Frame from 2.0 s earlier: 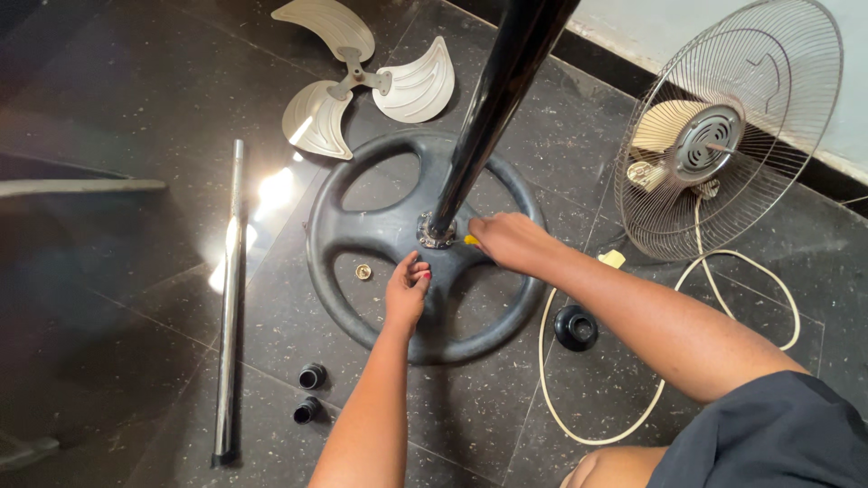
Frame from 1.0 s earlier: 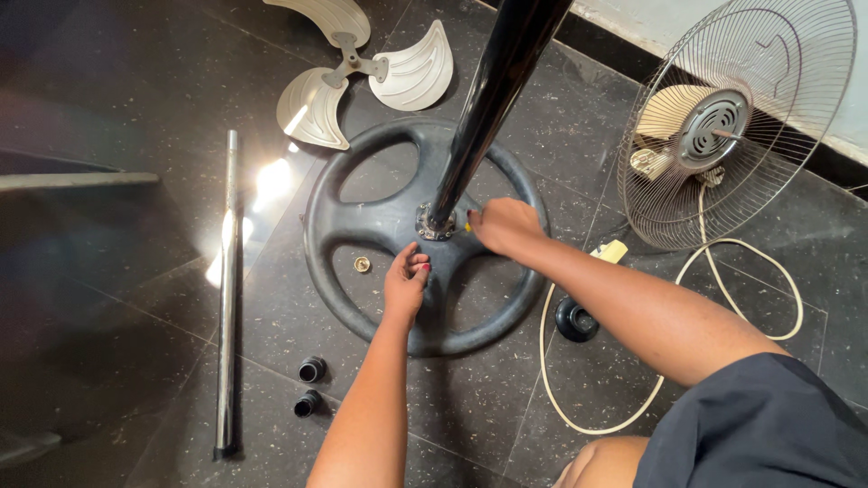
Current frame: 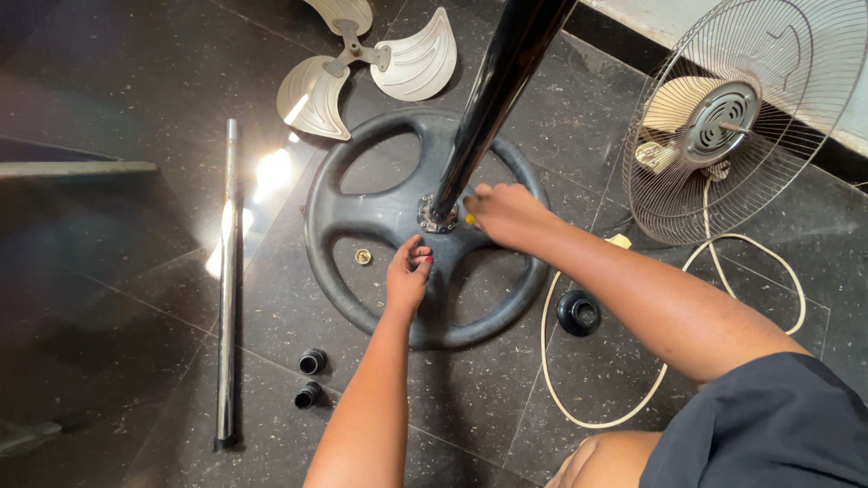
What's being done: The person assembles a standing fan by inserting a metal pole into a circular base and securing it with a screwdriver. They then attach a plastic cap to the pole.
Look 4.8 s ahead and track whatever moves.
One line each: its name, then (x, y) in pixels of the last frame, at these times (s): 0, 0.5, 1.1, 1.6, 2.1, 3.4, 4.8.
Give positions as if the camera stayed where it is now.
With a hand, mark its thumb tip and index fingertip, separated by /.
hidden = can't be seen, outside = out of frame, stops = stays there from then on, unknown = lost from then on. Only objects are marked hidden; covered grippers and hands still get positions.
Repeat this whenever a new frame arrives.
yellow-handled screwdriver: (469, 220) (465, 226) (484, 225) (507, 215) (560, 301) (558, 356) (558, 356)
black dome-shaped plastic cap: (579, 313) (579, 313) (579, 313) (579, 313) (579, 313) (582, 329) outside
left hand: (429, 262)/(419, 238) (429, 262)/(420, 238) (429, 260)/(421, 237) (442, 264)/(432, 240) (492, 295)/(491, 281) (559, 358)/(559, 326) (653, 120)/outside
right hand: (478, 225)/(479, 214) (462, 231)/(476, 229) (476, 224)/(489, 227) (506, 219)/(510, 214) (578, 320)/(567, 303) (572, 351)/(593, 317) (648, 29)/outside

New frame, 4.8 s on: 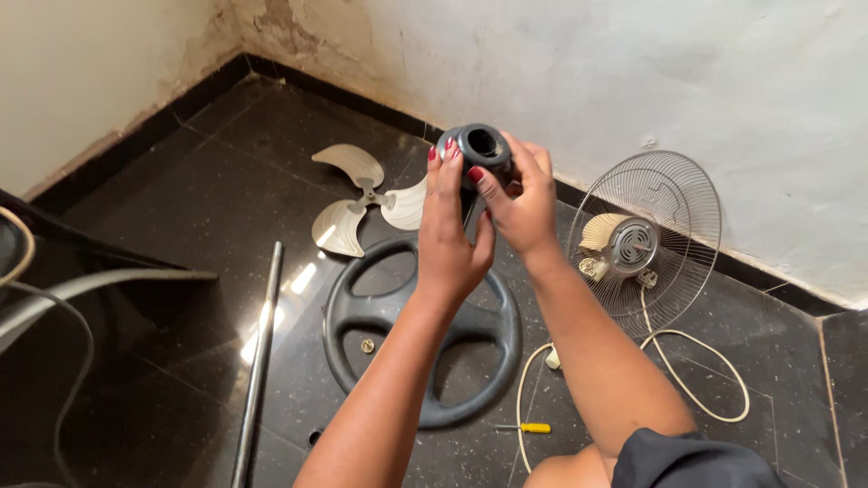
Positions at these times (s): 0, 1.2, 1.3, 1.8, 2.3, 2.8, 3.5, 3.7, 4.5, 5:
black dome-shaped plastic cap: (475, 152) (429, 295) (429, 298) (423, 309) stops
chrome metal tube: (259, 369) (259, 369) (259, 369) (259, 369) (259, 369) (259, 369) (259, 369) (259, 369) (259, 369) (272, 325)
left hand: (480, 211)/(453, 153) (433, 322)/(413, 288) (430, 325)/(413, 291) (428, 335)/(407, 301) (426, 335)/(404, 300) (365, 330)/(356, 316) (423, 297)/(409, 275) (456, 298)/(436, 266) (334, 344)/(328, 334) (269, 439)/(242, 431)
right hand: (473, 174)/(496, 135) (430, 309)/(437, 283) (429, 314)/(436, 289) (429, 327)/(436, 295) (429, 326)/(438, 295) (445, 336)/(453, 331) (436, 295)/(458, 275) (457, 293)/(443, 286) (368, 353)/(371, 339) (331, 372)/(329, 362)

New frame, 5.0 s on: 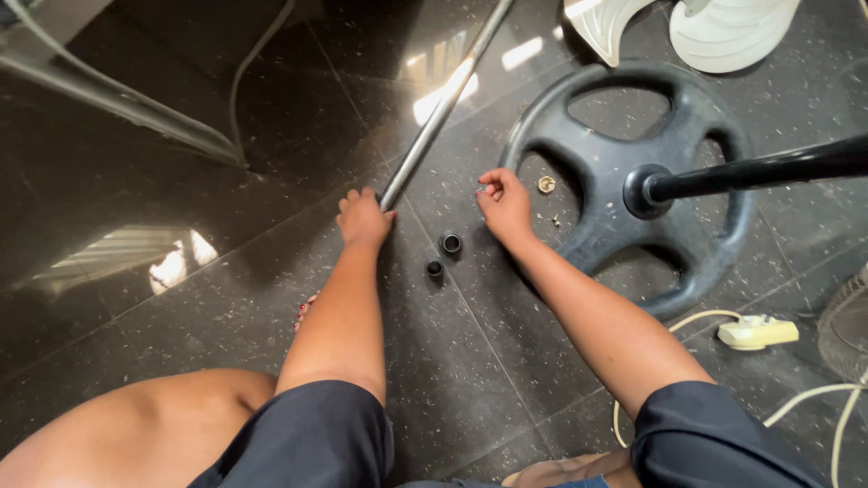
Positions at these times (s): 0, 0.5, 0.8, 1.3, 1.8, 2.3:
chrome metal tube: (445, 103) (445, 98) (472, 81) (490, 82) (649, 12) outside
small black threaded collar: (450, 244) (450, 244) (450, 244) (472, 207) (589, 187) (674, 147)
left hand: (390, 217)/(369, 194) (413, 182)/(400, 183) (450, 164)/(440, 171) (470, 124)/(474, 152) (560, 129)/(565, 168) (555, 174)/(570, 203)
right hand: (479, 193)/(483, 182) (488, 186)/(489, 177) (462, 247)/(456, 219) (463, 212)/(475, 200) (591, 148)/(578, 162) (605, 141)/(611, 123)

